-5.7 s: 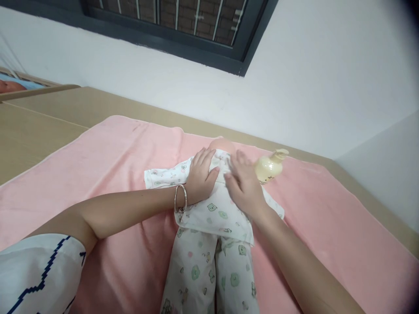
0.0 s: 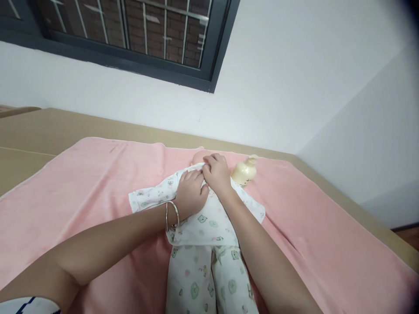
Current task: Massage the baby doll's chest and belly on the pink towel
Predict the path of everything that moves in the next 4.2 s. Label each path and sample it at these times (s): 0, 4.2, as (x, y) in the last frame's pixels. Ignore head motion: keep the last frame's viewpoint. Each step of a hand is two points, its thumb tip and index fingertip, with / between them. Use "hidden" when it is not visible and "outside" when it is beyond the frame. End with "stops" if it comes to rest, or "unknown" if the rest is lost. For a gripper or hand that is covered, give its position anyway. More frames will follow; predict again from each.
left hand: (204, 184)/(208, 181) (233, 146)/(247, 153)
right hand: (208, 164)/(201, 159) (259, 175)/(247, 163)

